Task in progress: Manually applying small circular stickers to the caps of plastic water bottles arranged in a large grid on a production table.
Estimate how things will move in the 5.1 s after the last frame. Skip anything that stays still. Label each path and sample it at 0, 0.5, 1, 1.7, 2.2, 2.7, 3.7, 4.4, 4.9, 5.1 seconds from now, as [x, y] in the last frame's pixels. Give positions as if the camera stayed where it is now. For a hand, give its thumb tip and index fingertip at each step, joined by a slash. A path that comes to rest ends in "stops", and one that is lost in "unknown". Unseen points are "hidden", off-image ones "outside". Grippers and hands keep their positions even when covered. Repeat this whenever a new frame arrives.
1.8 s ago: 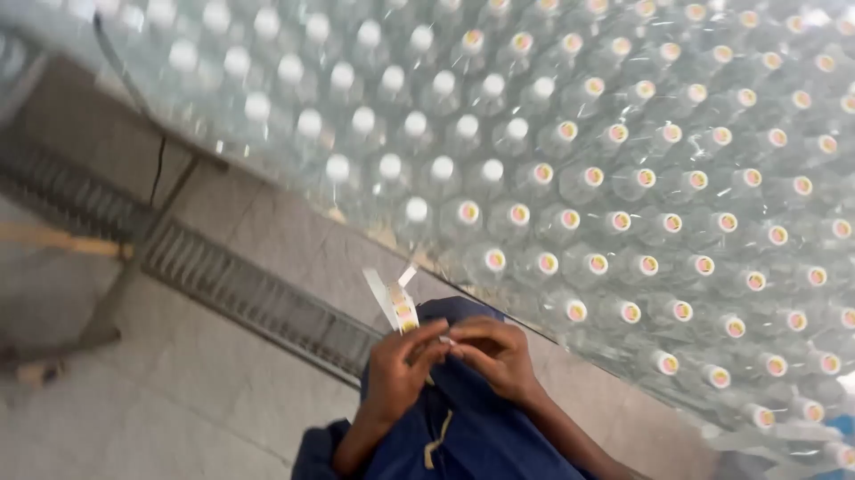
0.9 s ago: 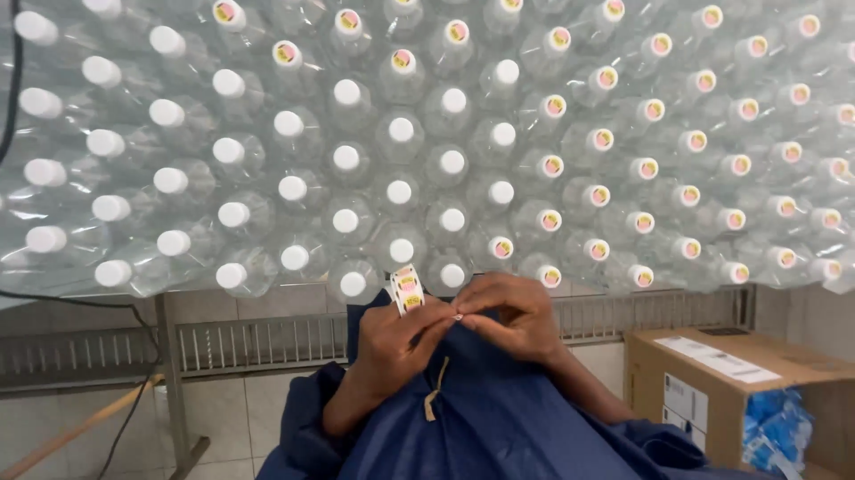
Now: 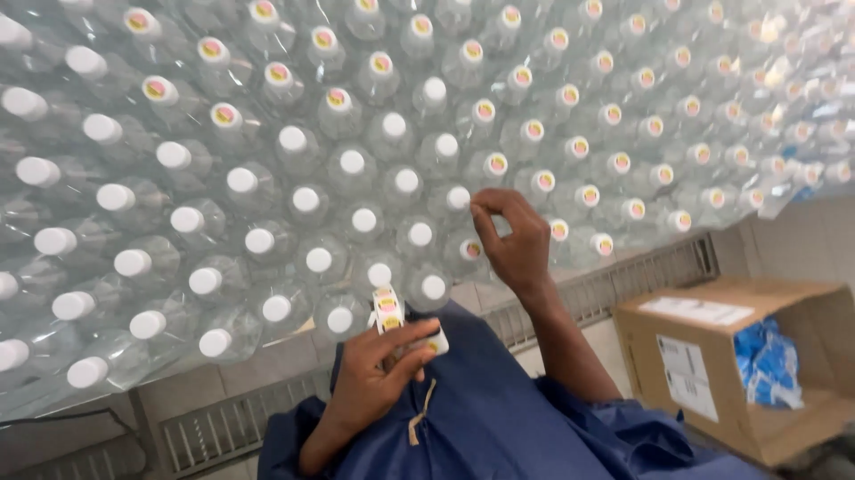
white backing strip of round stickers: [389, 312] [394, 301] [385, 300] [404, 280] [426, 296] [397, 288] [379, 286] [375, 267] [379, 273] [375, 279]
round pink and yellow sticker: hidden hidden hidden hidden hidden [463, 288] [444, 147] stops
left hand: [431, 349]/[435, 323] [438, 337]/[439, 335] [428, 340]/[428, 338] [457, 291]/[452, 297] [491, 292]/[485, 279] [461, 288]/[456, 286] [444, 327]/[421, 326] [439, 286]/[419, 297] [438, 287]/[438, 273] [435, 284]/[432, 275]
right hand: [477, 205]/[475, 201] [469, 196]/[468, 197] [463, 221]/[457, 200] [482, 284]/[475, 257] [495, 296]/[482, 286] [471, 286]/[470, 283] [449, 145]/[452, 143] [443, 303]/[435, 274] [446, 283]/[445, 271] [444, 280]/[437, 274]

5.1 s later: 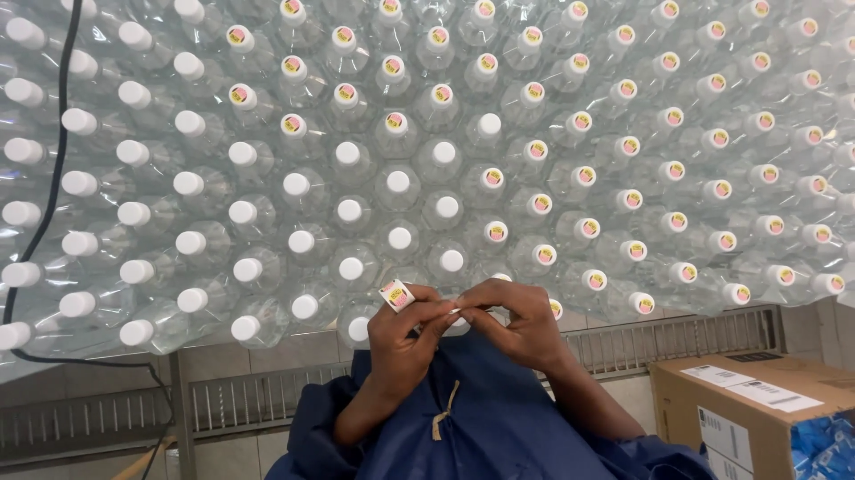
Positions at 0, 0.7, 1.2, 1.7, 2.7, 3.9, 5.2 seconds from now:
white backing strip of round stickers: [397, 296] [403, 295] [402, 295] [405, 310] [382, 354] [337, 391] [369, 327]
round pink and yellow sticker: [456, 311] [491, 124] stops
round pink and yellow sticker: hidden hidden hidden hidden [447, 364] [447, 315] hidden
left hand: [454, 312]/[453, 302] [465, 327]/[443, 329] [463, 325]/[441, 331] [468, 334]/[446, 348] [443, 369]/[439, 360] [361, 467]/[350, 453] [426, 362]/[409, 359]
right hand: [464, 310]/[458, 302] [494, 123]/[497, 128] [488, 120]/[495, 110] [516, 102]/[509, 118] [454, 362]/[452, 360] [449, 308]/[463, 294] [447, 321]/[447, 320]

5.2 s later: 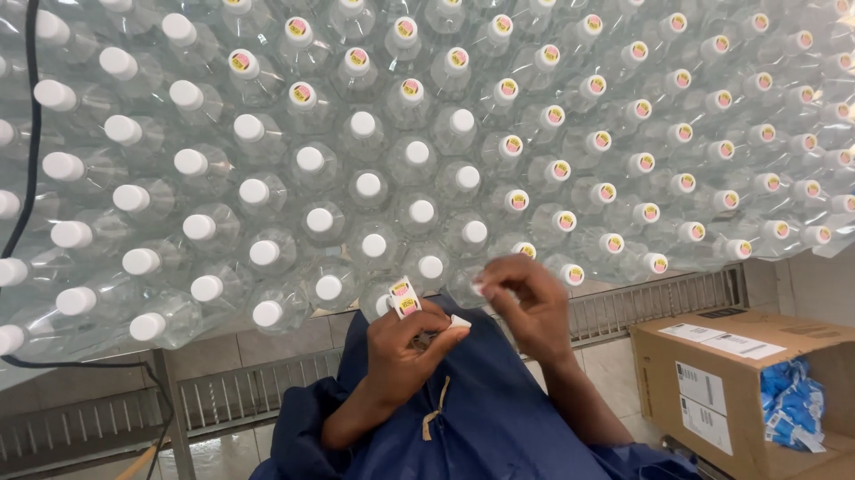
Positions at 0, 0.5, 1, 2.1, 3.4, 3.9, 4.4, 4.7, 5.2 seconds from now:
white backing strip of round stickers: [403, 299] [419, 299] [421, 307] [393, 310] [391, 300] [380, 297] [383, 306] stops
round pink and yellow sticker: [478, 287] [472, 231] stops
round pink and yellow sticker: hidden hidden hidden [457, 321] [458, 177] stops
left hand: [466, 328]/[448, 328] [474, 337]/[461, 334] [474, 348]/[462, 347] [457, 326]/[447, 324] [454, 327]/[434, 336] [441, 319]/[423, 338] [444, 319]/[439, 310] [445, 320]/[439, 320] [447, 322]/[440, 324]
right hand: [485, 286]/[484, 285] [478, 234]/[477, 236] [464, 225]/[477, 210] [462, 323]/[458, 317] [459, 176]/[480, 133] [464, 219]/[462, 208] [452, 316]/[446, 304] [451, 315]/[451, 307] [451, 305]/[452, 303]

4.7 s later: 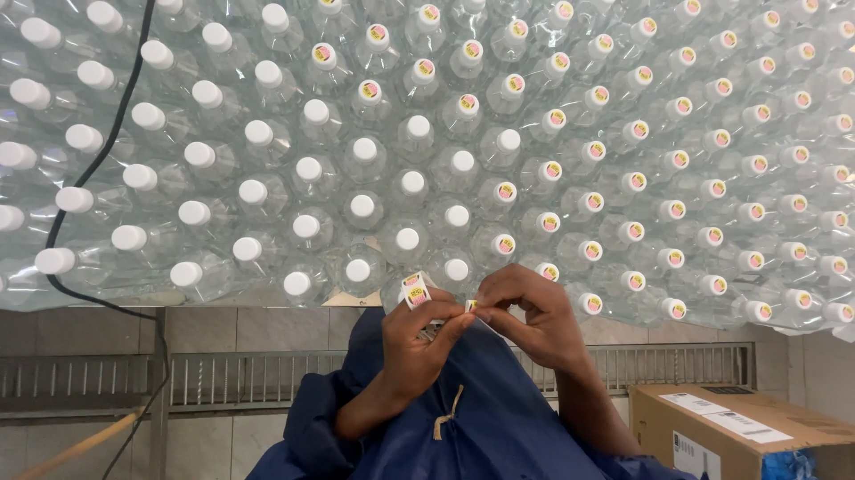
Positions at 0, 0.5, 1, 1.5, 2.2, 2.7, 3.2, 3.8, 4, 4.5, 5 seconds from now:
white backing strip of round stickers: [415, 291] [416, 293] [420, 301] [415, 293] [424, 291] [442, 290] [401, 351] [426, 361] [423, 365] [396, 368] [337, 328]
round pink and yellow sticker: [472, 305] [470, 307] [516, 144] [506, 141] stops
round pink and yellow sticker: hidden hidden hidden hidden hidden hidden [462, 359] [459, 275] stops
left hand: [472, 315]/[466, 315] [474, 317]/[465, 319] [474, 334]/[457, 344] [466, 324]/[450, 335] [478, 322]/[461, 333] [504, 324]/[485, 320] [461, 358]/[457, 354] [464, 438]/[441, 436] [451, 445]/[423, 442] [421, 442]/[402, 437] [385, 384]/[368, 386]
right hand: [478, 311]/[480, 304] [480, 303]/[481, 301] [519, 144]/[522, 143] [509, 137]/[512, 142] [528, 129]/[522, 139] [509, 310]/[503, 295] [471, 360]/[463, 350] [466, 275]/[467, 277] [460, 273]/[464, 273] [464, 260]/[464, 265] [382, 395]/[390, 375]

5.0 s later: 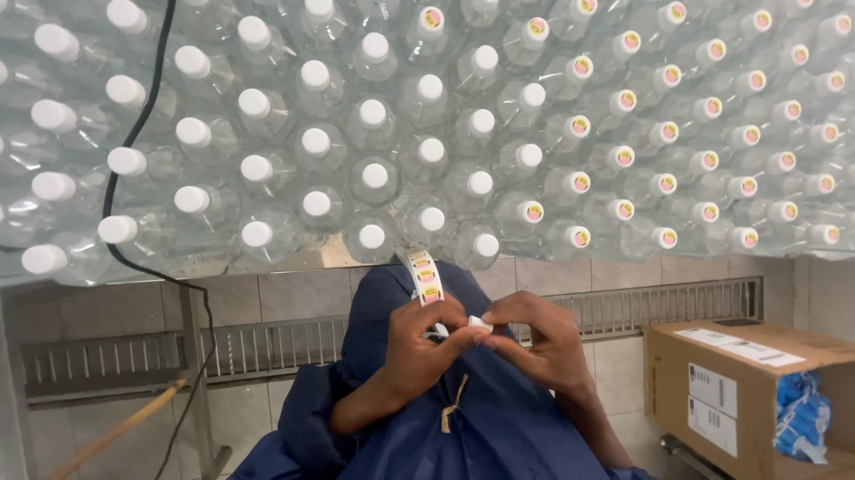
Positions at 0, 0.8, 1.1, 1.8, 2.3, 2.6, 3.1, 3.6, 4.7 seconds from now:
white backing strip of round stickers: [426, 279] [444, 270] [425, 271] [419, 278] [407, 271] [407, 265] [412, 257] [412, 243] [404, 243]
round pink and yellow sticker: hidden [508, 304] [497, 253] [487, 246] stops
round pink and yellow sticker: hidden hidden hidden hidden hidden hidden [475, 281] [481, 243] [477, 184]
left hand: [486, 329]/[465, 333] [507, 311]/[486, 310] [490, 311]/[469, 317] [481, 320]/[460, 324] [467, 305]/[452, 316] [464, 303]/[463, 280] [469, 285]/[468, 280] [478, 271]/[459, 274] [468, 273]/[448, 277]
right hand: [483, 340]/[486, 320] [517, 306]/[518, 304] [498, 256]/[497, 254] [481, 246]/[498, 221] [467, 322]/[471, 305] [474, 299]/[473, 289] [479, 286]/[479, 277] [486, 252]/[485, 250] [491, 169]/[489, 170]

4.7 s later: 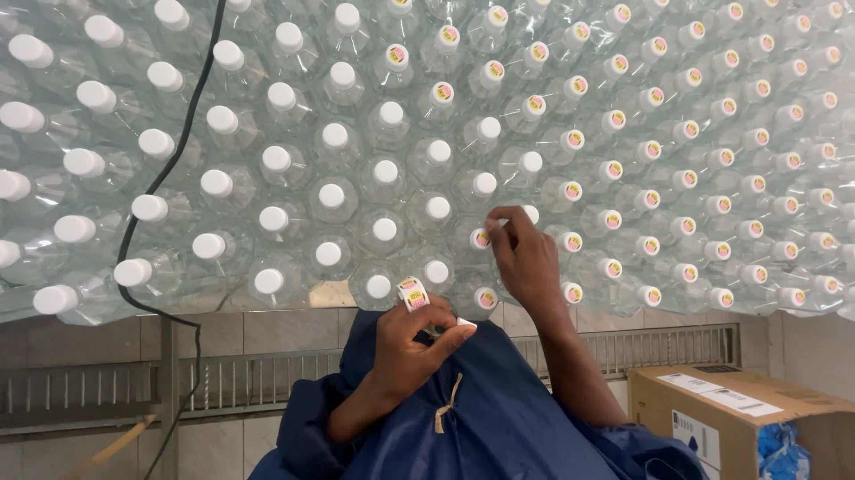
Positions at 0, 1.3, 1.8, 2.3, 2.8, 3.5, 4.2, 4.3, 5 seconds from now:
white backing strip of round stickers: [413, 295] [426, 303] [427, 289] [428, 281] [425, 281] [422, 290] [430, 304] [433, 303] [438, 289]
round pink and yellow sticker: hidden [499, 317] [527, 218] stops
round pink and yellow sticker: hidden hidden hidden hidden hidden hidden [495, 327] [494, 330] [536, 161]
left hand: [473, 326]/[453, 329] [489, 342]/[470, 341] [490, 316]/[472, 317] [490, 308]/[474, 309] [487, 309]/[470, 312] [483, 324]/[466, 328] [488, 337]/[486, 326] [493, 335]/[489, 324] [503, 314]/[486, 318]
right hand: [493, 225]/[491, 225] [510, 320]/[507, 317] [534, 220]/[533, 219] [537, 222]/[539, 223] [535, 215]/[536, 218] [550, 196]/[542, 194] [495, 332]/[495, 317] [501, 332]/[496, 323] [541, 160]/[541, 160]

